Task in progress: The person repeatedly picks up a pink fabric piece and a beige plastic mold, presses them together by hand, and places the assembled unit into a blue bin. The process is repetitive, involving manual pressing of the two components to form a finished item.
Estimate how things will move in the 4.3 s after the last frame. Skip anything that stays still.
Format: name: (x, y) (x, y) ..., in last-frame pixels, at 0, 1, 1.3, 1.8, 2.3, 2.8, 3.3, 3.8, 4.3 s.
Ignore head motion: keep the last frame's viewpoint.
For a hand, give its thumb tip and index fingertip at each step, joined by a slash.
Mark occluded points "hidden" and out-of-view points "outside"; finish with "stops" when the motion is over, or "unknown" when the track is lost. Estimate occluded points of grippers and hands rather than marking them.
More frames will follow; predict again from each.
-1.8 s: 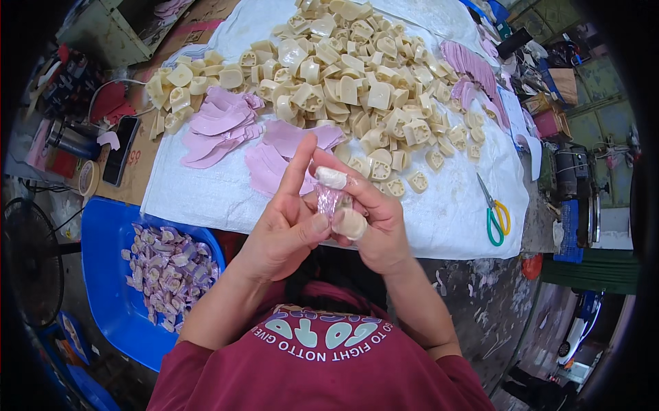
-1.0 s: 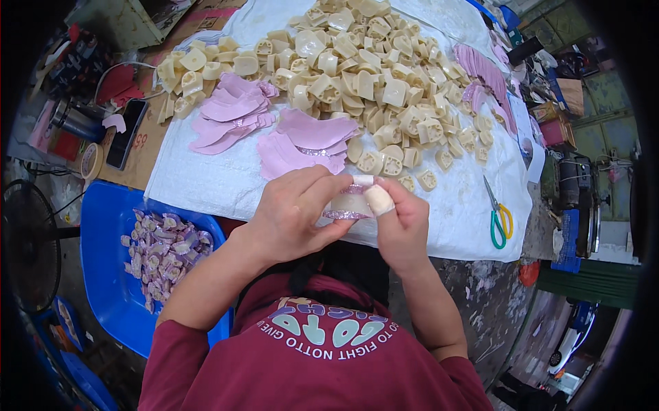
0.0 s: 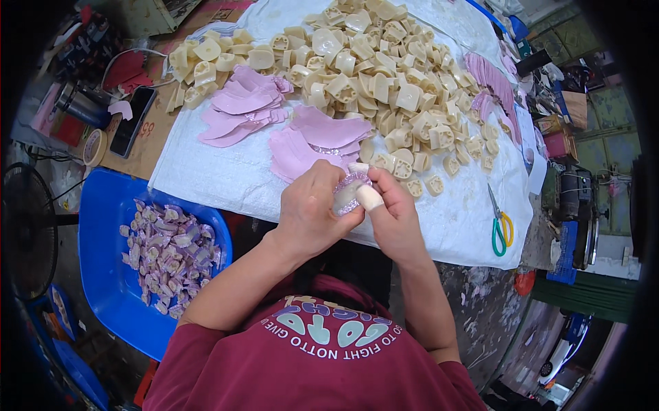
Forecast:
pink fabric strip: hidden (294, 170) (280, 153) (416, 130) (418, 146) (407, 147) (387, 141) (344, 154) (338, 156)
beige plastic mold: hidden hidden hidden (416, 173) (400, 187) (402, 185) (380, 182) (342, 204) (330, 215)
left hand: (355, 201)/(343, 180) (299, 187)/(298, 171) (263, 141)/(283, 132) (411, 119)/(416, 121) (408, 135)/(424, 144) (395, 134)/(416, 141) (377, 130)/(389, 128) (332, 147)/(351, 135) (312, 145)/(332, 133)
right hand: (360, 192)/(354, 173) (318, 197)/(305, 171) (393, 182)/(388, 155) (409, 187)/(424, 165) (402, 204)/(422, 187) (410, 192)/(424, 178) (429, 184)/(449, 163) (346, 218)/(359, 185) (344, 221)/(354, 199)

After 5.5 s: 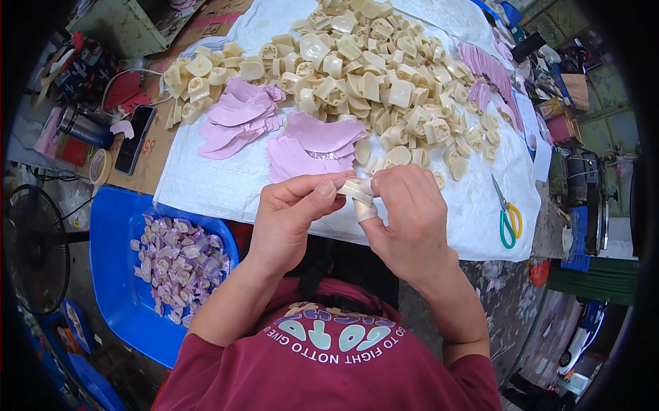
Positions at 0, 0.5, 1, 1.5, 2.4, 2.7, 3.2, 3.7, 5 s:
pink fabric strip: (341, 187) (345, 204) (351, 218) (353, 216) (382, 201) (386, 202) (380, 195) (372, 188) (356, 180)
beige plastic mold: (355, 191) (358, 202) (362, 201) (360, 199) (369, 223) (369, 207) (369, 188) (365, 187) (361, 186)
left hand: (329, 183)/(346, 178) (346, 201)/(348, 197) (341, 195)/(357, 185) (355, 188)/(361, 185) (349, 228)/(357, 220) (349, 217)/(367, 209) (359, 197)/(361, 190) (362, 188)/(361, 181) (352, 186)/(352, 156)
right hand: (373, 209)/(377, 190) (374, 214)/(371, 197) (365, 209)/(369, 200) (360, 201)/(370, 196) (396, 215)/(388, 183) (394, 219)/(381, 197) (383, 207)/(381, 183) (401, 192)/(389, 169) (376, 190)/(382, 182)

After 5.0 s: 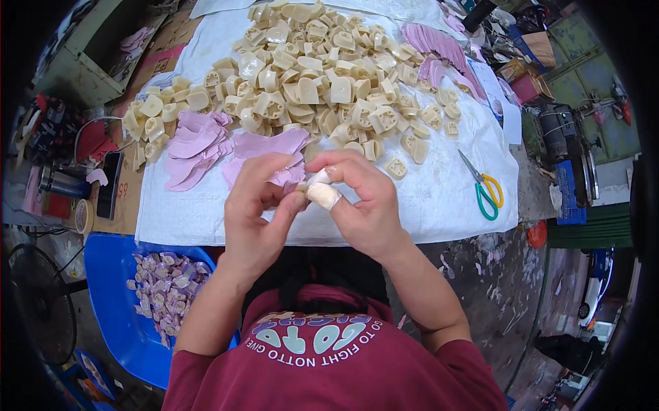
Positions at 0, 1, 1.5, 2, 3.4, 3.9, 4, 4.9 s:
pink fabric strip: (299, 187) (290, 182) (291, 183) (299, 212) (313, 192) (300, 188) (301, 189) hidden
beige plastic mold: (305, 191) (289, 190) (301, 190) (299, 210) (316, 196) (302, 188) (304, 189) hidden
left hand: (298, 193)/(290, 165) (275, 159)/(285, 136) (289, 199)/(289, 136) (311, 245)/(284, 139) (330, 201)/(305, 185) (317, 192)/(289, 182) (318, 197)/(291, 183) (182, 260)/(157, 246)
right hand: (320, 192)/(323, 183) (296, 187)/(280, 165) (304, 209)/(294, 156) (317, 198)/(288, 171) (336, 169)/(317, 172) (322, 174)/(307, 168) (320, 182)/(307, 172) (269, 191)/(256, 170)

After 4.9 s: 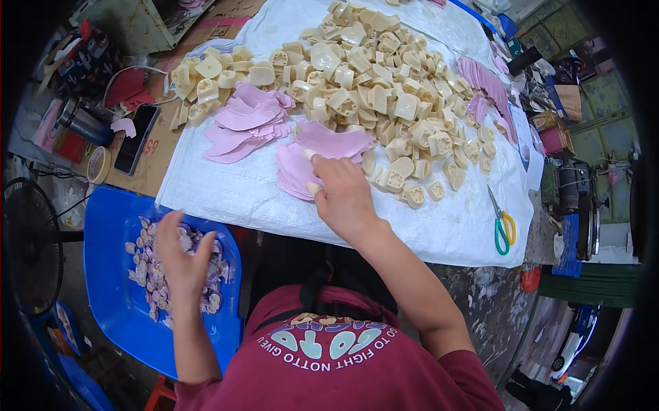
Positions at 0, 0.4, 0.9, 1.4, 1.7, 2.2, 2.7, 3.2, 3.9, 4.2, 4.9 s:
pink fabric strip: (301, 170) (311, 175) (319, 181) (369, 168) (413, 161) (406, 163) (386, 164) (347, 164) (340, 187) (368, 192) (362, 225)
beige plastic mold: (413, 194) (413, 194) (413, 194) (419, 193) (412, 198) (393, 196) (375, 198) (354, 222) (381, 212) (384, 201) (373, 222)
beige plastic mold: hidden hidden hidden hidden hidden (425, 197) (411, 187) (392, 175) stops
left hand: (206, 235)/(183, 214) (315, 190)/(310, 155) (342, 202)/(348, 189) (353, 152)/(371, 151) (409, 154)/(414, 155) (401, 153)/(410, 159) (367, 149)/(388, 153) (330, 155)/(346, 146) (350, 182)/(377, 173) (358, 191)/(367, 182) (366, 220)/(366, 218)
right hand: (320, 185)/(314, 161) (334, 185)/(331, 165) (360, 218)/(363, 204) (417, 204)/(430, 186) (401, 211)/(414, 190) (420, 209)/(424, 190) (397, 218)/(404, 191) (356, 233)/(360, 203) (388, 218)/(404, 206) (400, 219)/(407, 205) (381, 231)/(388, 223)

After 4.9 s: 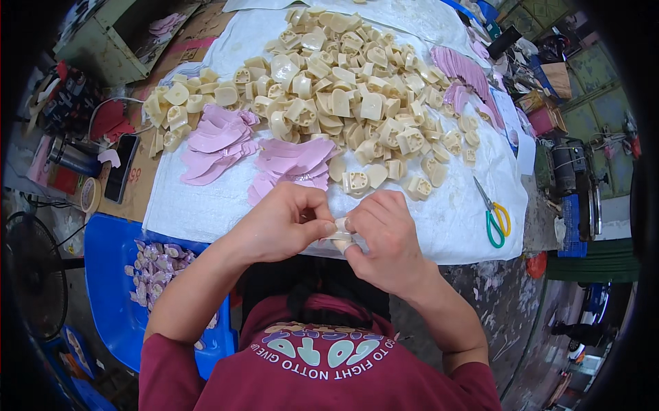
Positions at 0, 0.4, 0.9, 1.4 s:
pink fabric strip: (329, 236) (335, 244) (335, 228) (367, 230)
left hand: (333, 231)/(334, 228) (333, 223)/(339, 218) (334, 237)/(334, 229) (330, 251)/(338, 242)
right hand: (350, 240)/(355, 232) (344, 237)/(356, 234) (345, 241)/(353, 219) (379, 237)/(364, 223)

